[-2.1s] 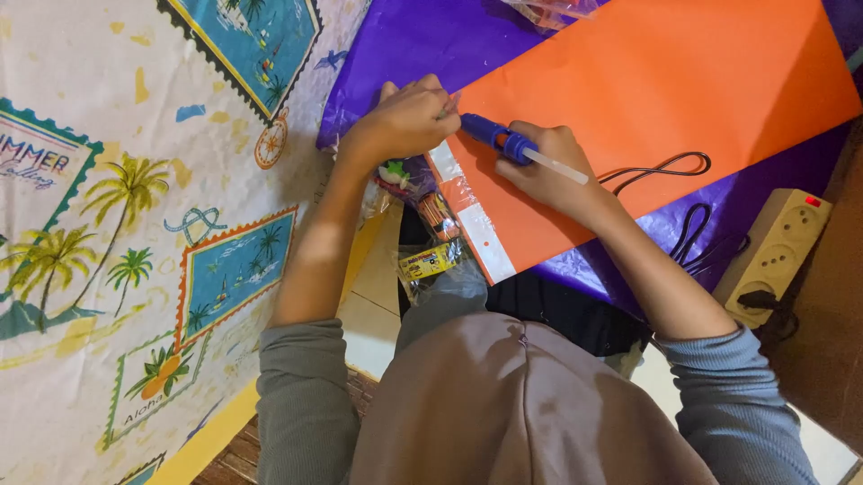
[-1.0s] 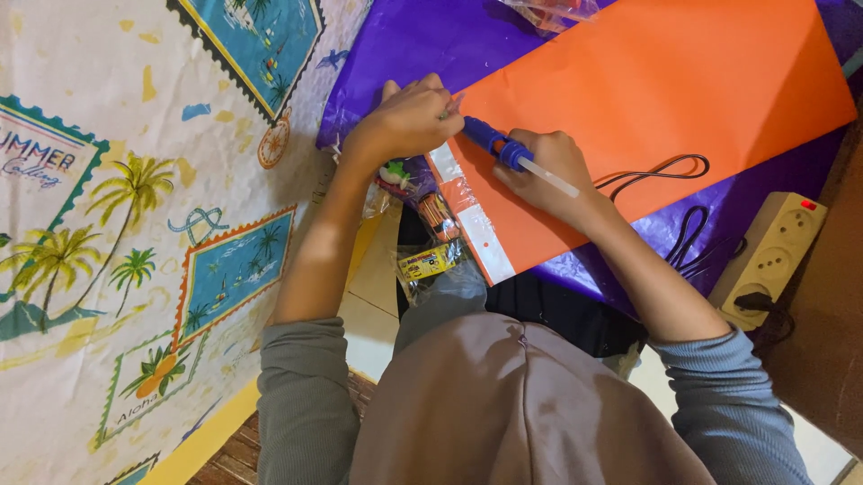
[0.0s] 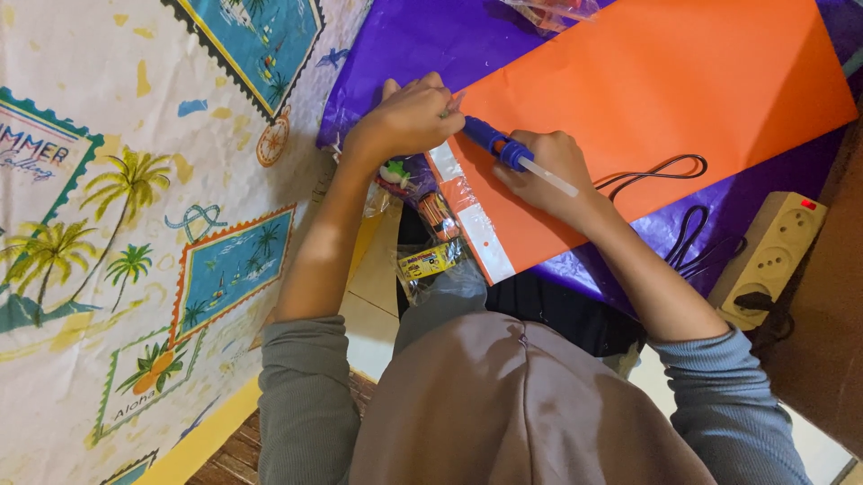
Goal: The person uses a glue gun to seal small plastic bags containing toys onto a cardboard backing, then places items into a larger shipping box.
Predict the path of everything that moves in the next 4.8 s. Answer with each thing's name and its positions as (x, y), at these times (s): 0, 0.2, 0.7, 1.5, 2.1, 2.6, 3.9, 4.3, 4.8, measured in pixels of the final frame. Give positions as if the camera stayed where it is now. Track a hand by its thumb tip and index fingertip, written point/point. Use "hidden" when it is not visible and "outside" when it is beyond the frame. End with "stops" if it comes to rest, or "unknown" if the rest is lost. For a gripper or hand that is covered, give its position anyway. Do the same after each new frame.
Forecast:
blue hot glue gun: (499, 145) (500, 147) (501, 155) (492, 183) (542, 153) stops
clear bag of green and white toys: (388, 171) (388, 171) (389, 170) (390, 171) (368, 156) (379, 157) (381, 151) stops
left hand: (452, 116)/(437, 128) (454, 115)/(434, 130) (454, 116)/(432, 131) (451, 123)/(435, 129) (457, 155)/(448, 133) (457, 151)/(458, 113) (461, 164)/(457, 102) (459, 164)/(458, 90) (467, 160)/(468, 97)
right hand: (502, 171)/(514, 165) (503, 172)/(515, 166) (507, 177)/(520, 173) (504, 192)/(523, 179) (538, 176)/(555, 184) (538, 175)/(555, 184) (537, 183)/(554, 185) stops

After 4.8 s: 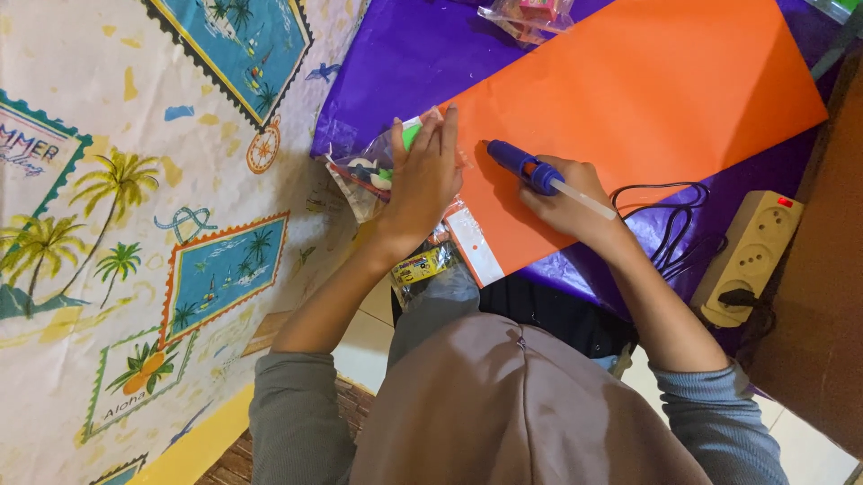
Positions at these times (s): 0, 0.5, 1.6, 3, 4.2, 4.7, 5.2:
blue hot glue gun: (526, 166) (526, 162) (495, 159) stops
clear bag of green and white toys: (378, 162) (365, 164) (351, 169) stops
left hand: (455, 168)/(454, 108) (457, 140)/(449, 143) (457, 124)/(453, 118) (458, 122)/(452, 122) (448, 116)/(451, 125) stops
right hand: (518, 189)/(535, 190) (518, 189)/(538, 193) (499, 186)/(503, 176) (500, 183)/(514, 189) (498, 183)/(510, 185) (498, 184)/(516, 189) (502, 184)/(518, 190)

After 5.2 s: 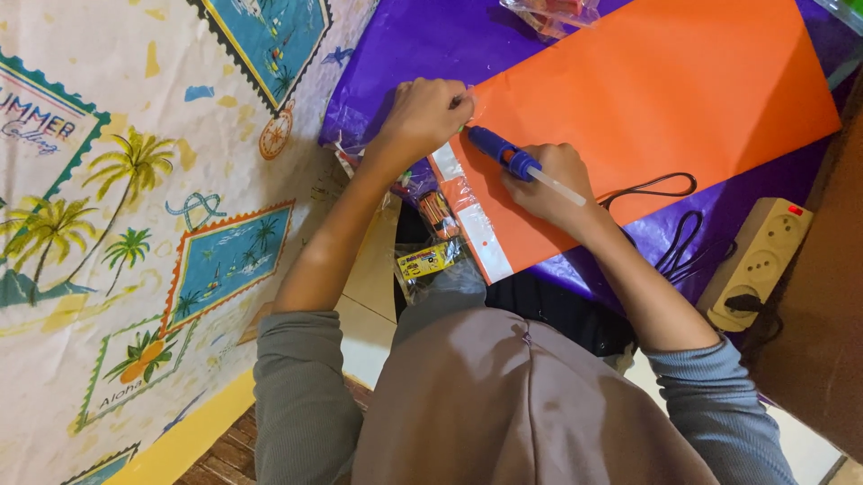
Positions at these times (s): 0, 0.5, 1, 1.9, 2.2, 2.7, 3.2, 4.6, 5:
blue hot glue gun: (506, 152) (507, 153) (508, 156) (508, 163) (511, 156) (563, 176) (581, 185) (602, 158) (605, 159)
clear bag of green and white toys: (353, 158) (353, 157) (353, 157) (353, 157) (352, 159) (375, 160) (383, 159) (374, 161) (372, 164)
left hand: (466, 100)/(465, 113) (467, 102)/(466, 116) (466, 99)/(466, 115) (466, 100)/(461, 119) (464, 101)/(463, 118) (475, 135)/(462, 137) (476, 168)/(471, 149) (445, 166)/(462, 159) (447, 165)/(462, 154)
right hand: (513, 178)/(529, 185) (514, 177)/(531, 186) (515, 179)/(532, 187) (517, 184)/(525, 186) (521, 181)/(534, 178) (558, 197)/(585, 203) (572, 210)/(589, 220) (575, 177)/(584, 199) (578, 179)/(587, 202)

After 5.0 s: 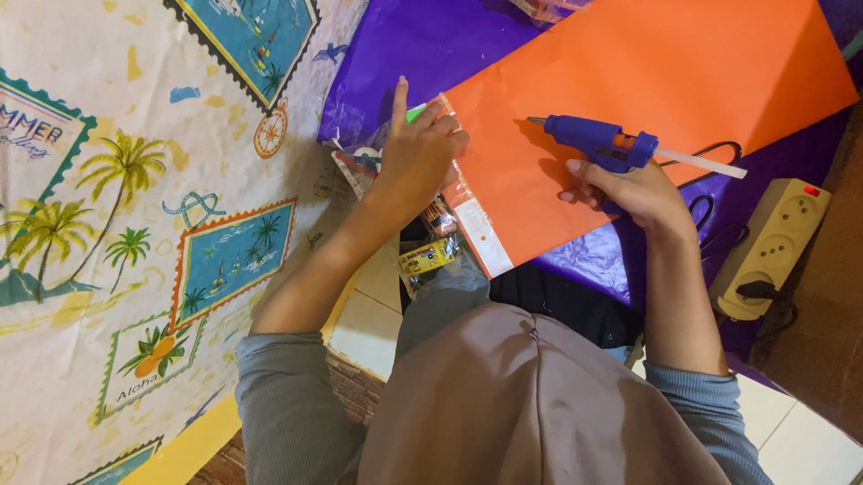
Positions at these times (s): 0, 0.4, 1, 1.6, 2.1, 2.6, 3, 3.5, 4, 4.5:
blue hot glue gun: (601, 140) (598, 143) (595, 143) (591, 144) (590, 145) (580, 140) (530, 108) (525, 113) (529, 102) (529, 102)
clear bag of green and white toys: (369, 155) (370, 156) (371, 154) (377, 159) (383, 162) (385, 167) (378, 170) (365, 168) (370, 154) (372, 155)
left hand: (443, 154)/(458, 142) (452, 178)/(459, 150) (463, 176)/(459, 136) (465, 174)/(459, 134) (468, 194)/(456, 134) (473, 196)/(458, 137) (468, 196)/(453, 140) (455, 165)/(434, 171) (456, 143)/(451, 141) (459, 144)/(464, 136)
right hand: (574, 162)/(584, 185) (569, 165)/(584, 190) (561, 164)/(578, 189) (559, 166)/(577, 194) (560, 165)/(578, 195) (548, 162)/(556, 173) (510, 135)/(512, 141) (494, 133)/(507, 142) (493, 125)/(513, 132) (495, 126)/(511, 132)

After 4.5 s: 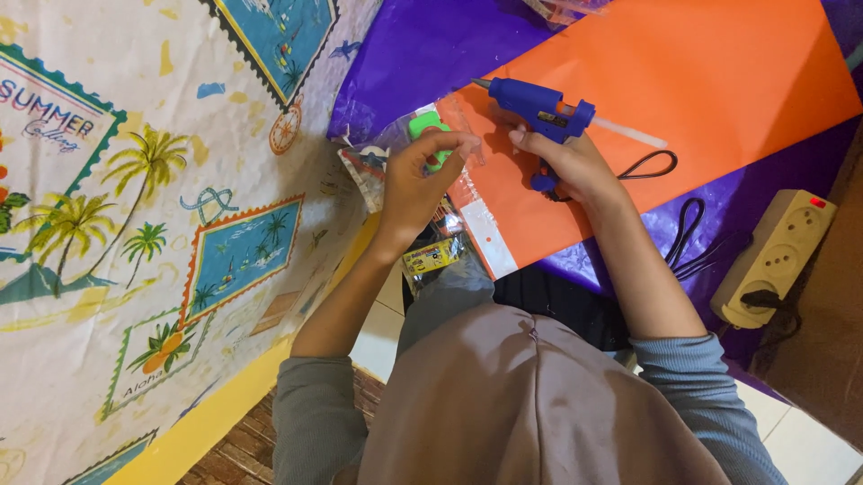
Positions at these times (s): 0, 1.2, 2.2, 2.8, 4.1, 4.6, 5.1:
blue hot glue gun: (541, 108) (543, 108) (542, 108) (541, 108) (543, 109) (546, 105) (581, 107)
left hand: (471, 148)/(477, 139) (475, 148)/(468, 148) (466, 140)/(447, 152) (477, 146)/(458, 153) (477, 169)/(477, 132) (481, 147)/(473, 145) (472, 146)/(473, 158)
right hand: (506, 130)/(522, 136) (506, 128)/(523, 135) (505, 128)/(522, 135) (508, 128)/(520, 134) (519, 137)/(522, 136) (523, 131)/(522, 134) (552, 132)/(546, 130)

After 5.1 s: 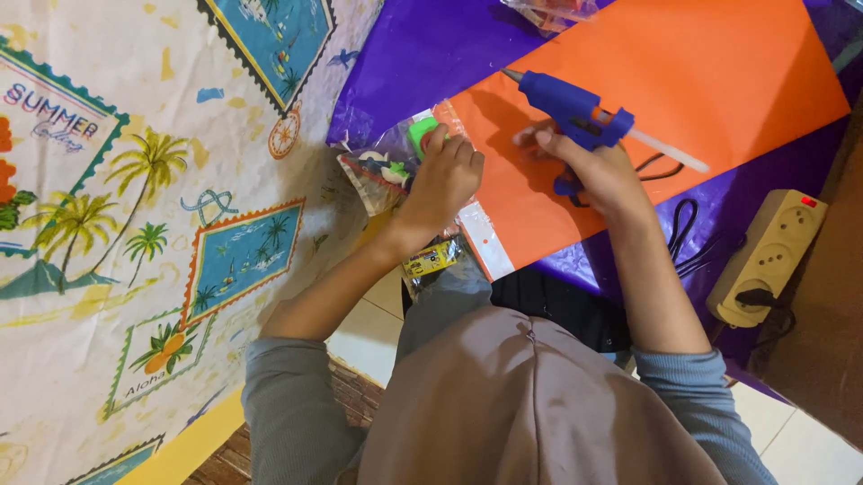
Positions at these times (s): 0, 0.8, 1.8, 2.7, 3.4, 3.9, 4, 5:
blue hot glue gun: (574, 110) (518, 169) (515, 165) (513, 169) (513, 168) (510, 169) (510, 170) (503, 187)
clear bag of green and white toys: (392, 158) (370, 154) (366, 155) stops
left hand: (469, 151)/(470, 162) (469, 138)/(463, 143) (466, 132)/(463, 136) stops
right hand: (546, 136)/(541, 134) (511, 192)/(532, 198) (508, 181)/(536, 197) (506, 188)/(536, 201) (507, 190)/(530, 200) (514, 193)/(528, 199) (515, 194)/(528, 200) (511, 217)/(520, 196)

